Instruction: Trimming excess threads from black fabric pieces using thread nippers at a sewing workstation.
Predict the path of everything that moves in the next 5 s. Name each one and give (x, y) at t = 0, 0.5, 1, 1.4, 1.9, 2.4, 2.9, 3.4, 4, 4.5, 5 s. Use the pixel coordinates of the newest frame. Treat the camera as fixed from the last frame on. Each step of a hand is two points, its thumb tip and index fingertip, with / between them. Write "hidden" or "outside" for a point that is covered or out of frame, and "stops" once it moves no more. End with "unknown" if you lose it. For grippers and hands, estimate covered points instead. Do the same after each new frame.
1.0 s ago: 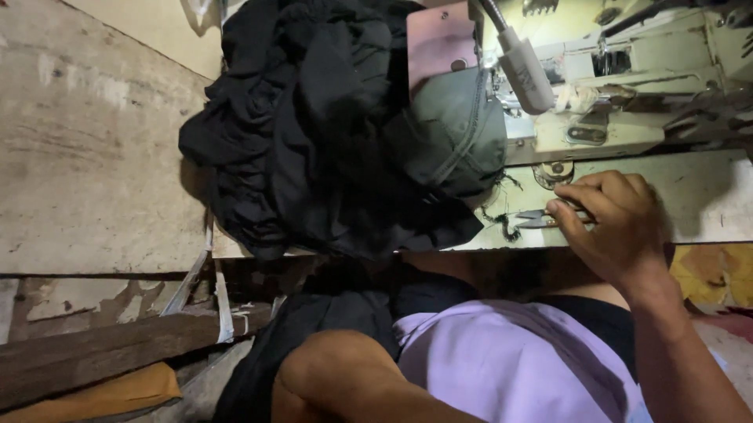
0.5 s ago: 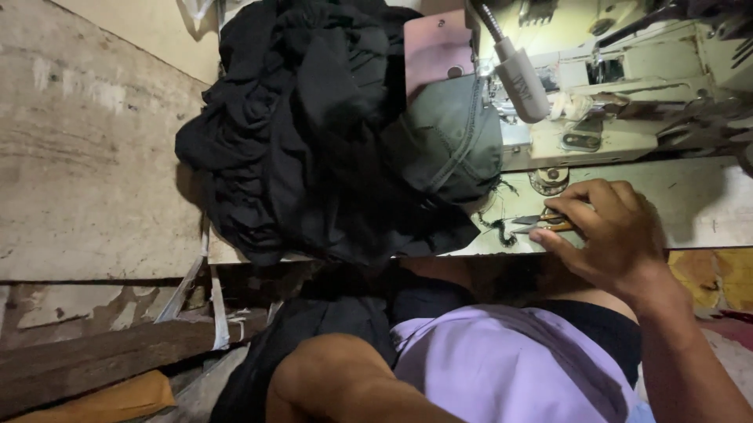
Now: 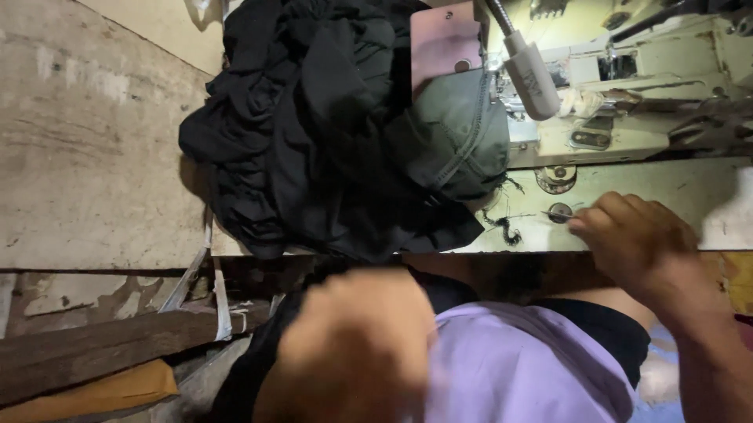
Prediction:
orange-handled thread nippers: (576, 215) (570, 215) (610, 223) stops
black fabric piece with seam: (444, 154) (444, 154) (443, 158) (441, 157) (443, 156) (427, 158) (432, 151) (444, 161) (445, 155) (445, 158) (445, 163)
left hand: (395, 317)/(408, 339) (444, 206)/(454, 197) (469, 242)/(455, 244) (452, 242)/(472, 246) (460, 229)/(454, 235) (392, 184)/(387, 184) (446, 216)/(451, 213) (418, 168)/(425, 143) (441, 222)/(430, 220) (443, 241)/(443, 238) (430, 127)/(420, 131)
right hand: (575, 227)/(580, 228) (570, 212)/(578, 209) (513, 183)/(494, 175) (528, 181)/(521, 187) (526, 219)/(518, 204) (514, 177)/(508, 166) (495, 168)/(484, 167) (502, 184)/(490, 178) (507, 183)/(494, 176) (517, 180)/(503, 172) (495, 194)/(487, 181)

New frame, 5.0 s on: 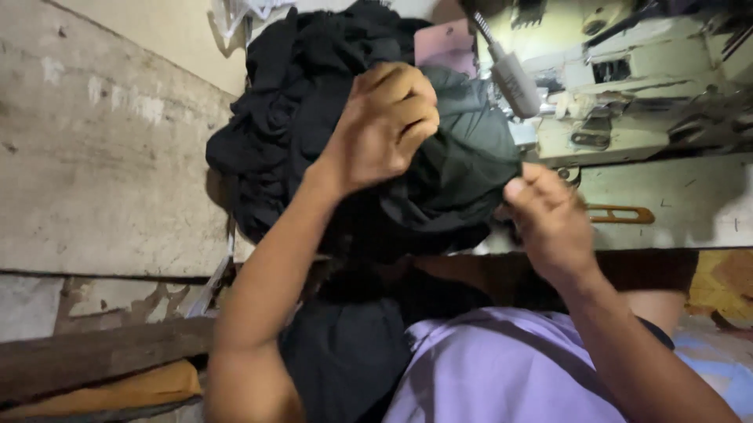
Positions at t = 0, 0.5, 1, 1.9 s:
black fabric piece with seam: (453, 165) (437, 145) (450, 162) (465, 162)
left hand: (431, 125)/(424, 130) (442, 212)/(443, 220) (492, 273)/(488, 243) (445, 141)/(465, 129)
right hand: (501, 191)/(493, 180) (441, 238)/(445, 239) (511, 263)/(501, 254) (519, 208)/(517, 206)

